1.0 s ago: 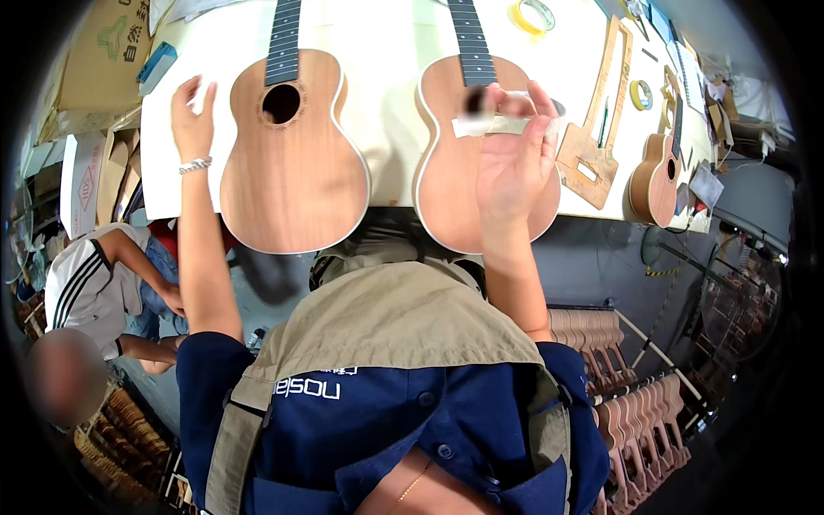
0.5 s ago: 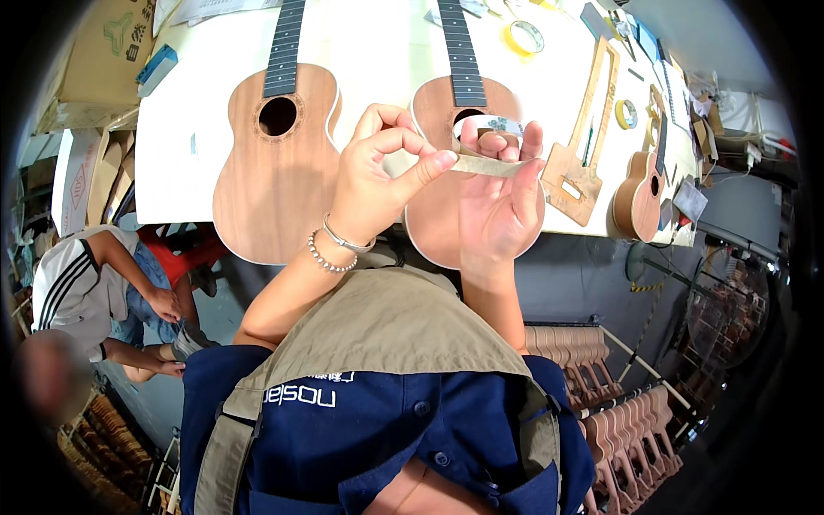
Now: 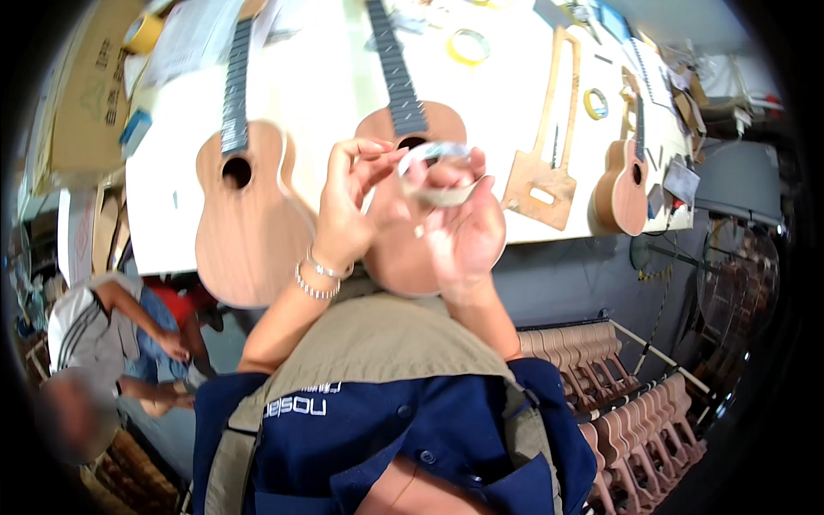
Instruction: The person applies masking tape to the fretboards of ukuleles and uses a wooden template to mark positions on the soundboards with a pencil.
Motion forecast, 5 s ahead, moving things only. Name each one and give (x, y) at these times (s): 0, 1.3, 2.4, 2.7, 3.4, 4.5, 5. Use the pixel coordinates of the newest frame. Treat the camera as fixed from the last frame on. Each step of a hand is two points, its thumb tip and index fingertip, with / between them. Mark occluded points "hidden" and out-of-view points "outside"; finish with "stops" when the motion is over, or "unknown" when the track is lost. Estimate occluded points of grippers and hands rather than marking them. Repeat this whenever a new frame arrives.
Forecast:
roll of pale masking tape with white printed core: (438, 174) outside outside stops
left hand: (417, 204)/(383, 142) (413, 187)/(385, 140) (407, 186)/(385, 137) (406, 183)/(382, 136) (405, 174)/(383, 127) (360, 334)/(329, 314) (378, 366)/(364, 346)
right hand: (496, 178)/(471, 149) outside (474, 33)/(486, 21) (500, 105)/(519, 92) (498, 104)/(504, 96) (485, 225)/(487, 202) (457, 322)/(457, 320)

